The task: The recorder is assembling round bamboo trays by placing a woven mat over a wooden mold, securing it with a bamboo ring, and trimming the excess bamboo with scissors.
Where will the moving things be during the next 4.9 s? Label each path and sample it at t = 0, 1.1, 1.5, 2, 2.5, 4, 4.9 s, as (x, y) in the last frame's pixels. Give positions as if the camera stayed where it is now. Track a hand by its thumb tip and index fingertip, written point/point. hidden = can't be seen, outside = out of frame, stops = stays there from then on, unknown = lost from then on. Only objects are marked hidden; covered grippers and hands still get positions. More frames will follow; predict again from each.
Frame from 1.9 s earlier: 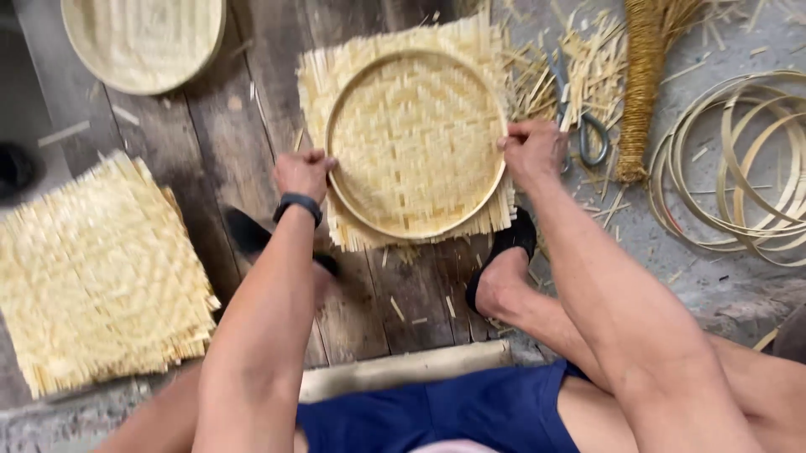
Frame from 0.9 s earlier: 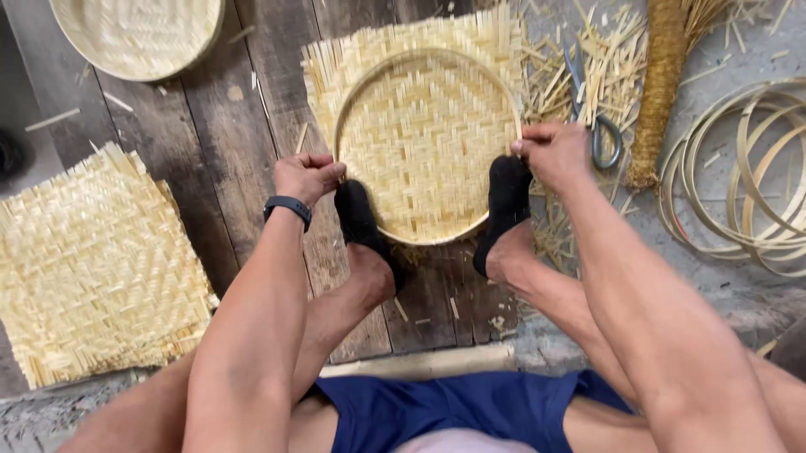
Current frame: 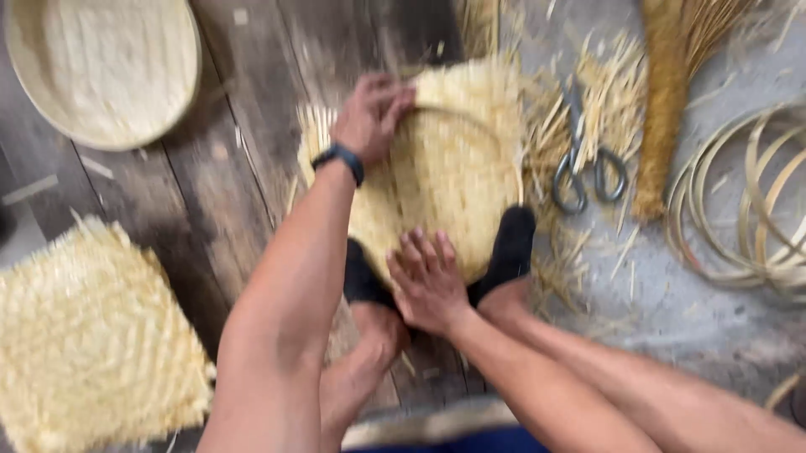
woven bamboo mat: (435, 176) (423, 199) (420, 196) (418, 181) (421, 203) (404, 211) (401, 215)
bamboo ring: (435, 199) (422, 199) (421, 197) (418, 181) (421, 203) (405, 214) (403, 217)
metal scissors: (583, 151) (583, 151) (583, 151) (583, 151) (583, 151) (519, 203) (511, 181)
left hand: (407, 97)/(412, 87) (405, 88)/(392, 120) (331, 131)/(337, 146) (280, 172)/(297, 177) (309, 203)/(335, 198) (448, 247)/(441, 184) (422, 271)/(448, 218)
right hand: (395, 285)/(391, 250) (489, 104)/(485, 145) (488, 106)/(485, 138) (674, 108)/(684, 136) (522, 166)/(499, 169) (526, 222)/(548, 208) (526, 185)/(540, 182)

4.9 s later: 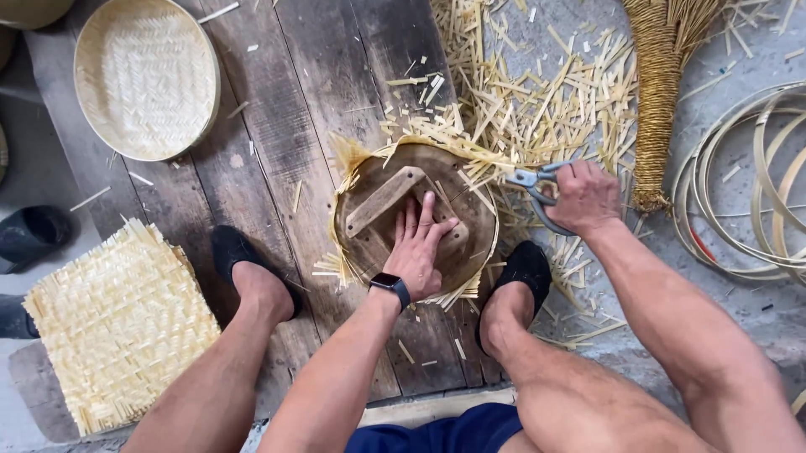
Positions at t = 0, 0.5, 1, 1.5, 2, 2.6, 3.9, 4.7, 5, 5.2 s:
woven bamboo mat: (413, 220) (417, 225) (427, 230) (426, 236) (425, 238) (425, 241) (415, 241) stops
bamboo ring: (416, 221) (420, 228) (429, 234) (427, 238) (426, 240) (426, 244) (415, 241) stops
round wooden mold: (414, 220) (419, 227) (429, 233) (428, 239) (425, 241) (425, 243) (414, 241) stops
metal scissors: (534, 184) (516, 172) (506, 180) (499, 179) (491, 173) (498, 177) (515, 187) (496, 190) (493, 187) (508, 194)
left hand: (431, 273)/(454, 222) (421, 284)/(456, 243) (471, 265)/(437, 211) (457, 280)/(445, 220) (442, 296)/(446, 233) (421, 293)/(448, 247) (441, 294)/(453, 224) (458, 278)/(425, 224) (458, 288)/(432, 227) (448, 296)/(432, 232)
right hand: (544, 187)/(560, 184) (522, 185)/(555, 166) (524, 182)/(551, 167) (518, 182)/(543, 171) (515, 184)/(534, 166) (525, 181)/(533, 167) (526, 193)/(540, 185) (518, 207)/(527, 183) (508, 203)/(528, 183) (525, 195)/(535, 185)

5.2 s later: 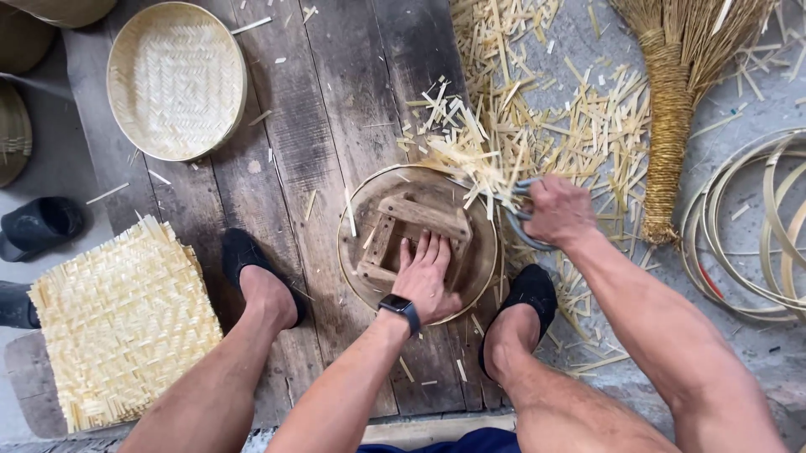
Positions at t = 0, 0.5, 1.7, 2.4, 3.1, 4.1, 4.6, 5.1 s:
woven bamboo mat: (418, 244) (416, 242) (414, 232) (417, 245) (431, 211) (418, 191) (342, 148) (428, 209)
bamboo ring: (418, 244) (416, 242) (414, 232) (417, 245) (432, 211) (425, 195) (342, 148) (428, 208)
round wooden mold: (418, 244) (416, 242) (421, 239) (417, 248) (431, 212) (447, 220) (483, 219) (466, 217)
metal scissors: (516, 199) (513, 191) (603, 179) stops
left hand: (452, 297)/(439, 232) (428, 306)/(442, 246) (470, 177)/(460, 168) (367, 193)/(361, 191) (392, 266)/(387, 273) (406, 262)/(364, 220) (233, 157)/(265, 174) (339, 157)/(341, 180)
right hand: (532, 201)/(543, 192) (534, 195)/(550, 192) (492, 240)/(499, 239) (490, 261)/(496, 260) (504, 248)/(508, 239) (481, 177)/(432, 178) (555, 237)/(512, 220) (544, 254)/(522, 255)

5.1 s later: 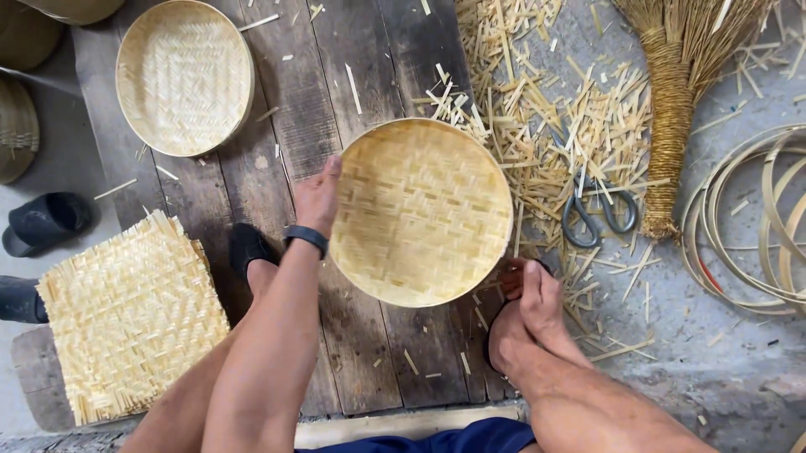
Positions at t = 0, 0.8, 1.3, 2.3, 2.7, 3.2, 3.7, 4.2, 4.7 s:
woven bamboo mat: (419, 213) (308, 84) (195, 77) (208, 88) stops
bamboo ring: (419, 213) (308, 84) (195, 75) (208, 87) stops
round wooden mold: (456, 220) (433, 218) (432, 214) (432, 214) hidden hidden hidden hidden hidden
woven bamboo mat: (130, 315) (130, 315) (130, 315) outside (378, 164) (442, 221) (444, 214) (449, 204) (428, 205)
left hand: (336, 159)/(336, 182) (300, 171)/(311, 162) (239, 140)/(246, 126) (21, 287)/(27, 295) (389, 296)/(406, 266) (363, 235)/(346, 234) (369, 232)/(360, 238) (369, 234)/(362, 234) (356, 223)/(343, 216)
right hand: (528, 259)/(507, 261) (533, 257)/(518, 267) (538, 264)/(526, 279) (524, 249)/(515, 261) (586, 217)/(538, 216) (526, 238)/(532, 229) (443, 267)/(433, 227) (445, 266)/(437, 225) (622, 212)/(649, 197)

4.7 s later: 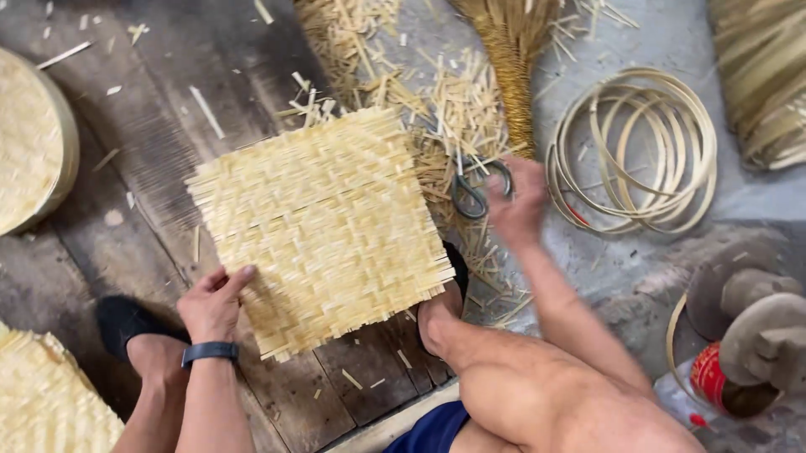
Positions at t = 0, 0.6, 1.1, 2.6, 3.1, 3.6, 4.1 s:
bamboo ring: hidden (620, 148) (600, 90) (313, 206) (333, 222) (334, 231) (340, 220)
left hand: (247, 272)/(230, 270) (235, 277)/(204, 280) (213, 224)/(165, 213) (195, 251)/(211, 255) (251, 269)/(237, 262) (253, 273)/(247, 270) (261, 270)/(253, 265)
right hand: (490, 184)/(505, 166) (578, 204)/(581, 200) (667, 194)/(646, 190) (406, 187)/(407, 171) (407, 197)/(408, 180) (408, 202)/(413, 193) (413, 201)/(415, 192)

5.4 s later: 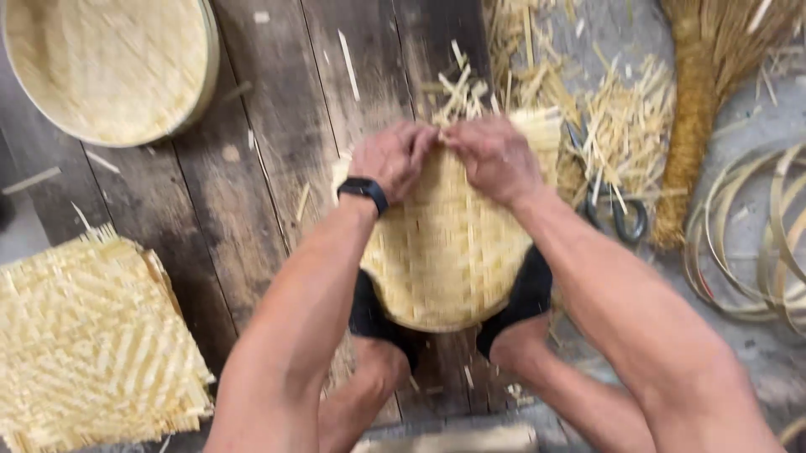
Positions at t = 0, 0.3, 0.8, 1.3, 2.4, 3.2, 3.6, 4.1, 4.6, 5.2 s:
round wooden mold: hidden hidden hidden hidden hidden hidden (448, 221) (432, 231) (429, 224) (428, 224)
metal scissors: (602, 191) (602, 191) (602, 191) (602, 191) (602, 191) (602, 191) (602, 191) (562, 211) (548, 232) (519, 197)
woven bamboo mat: (447, 220) (446, 217) (441, 210) (436, 218) (409, 197) (447, 204) (443, 222) (429, 229) (425, 223) (423, 225)
bamboo ring: (447, 229) (445, 224) (439, 212) (435, 222) (409, 197) (447, 208) (443, 222) (427, 229) (423, 222) (420, 222)
left hand: (432, 123)/(428, 123) (432, 116)/(419, 134) (433, 112)/(419, 139) (448, 107)/(418, 139) (313, 181)/(291, 173) (304, 207)/(340, 205) (311, 190)/(357, 184) (488, 231)/(441, 175) (474, 259)/(465, 193) (464, 265)/(463, 198)
right hand: (448, 144)/(451, 127) (453, 133)/(450, 136) (501, 141)/(500, 153) (477, 121)/(479, 146) (602, 109)/(575, 133) (592, 187)/(555, 187) (566, 204)/(530, 196) (558, 227)/(585, 206) (546, 253)/(561, 233) (516, 215)/(544, 200)

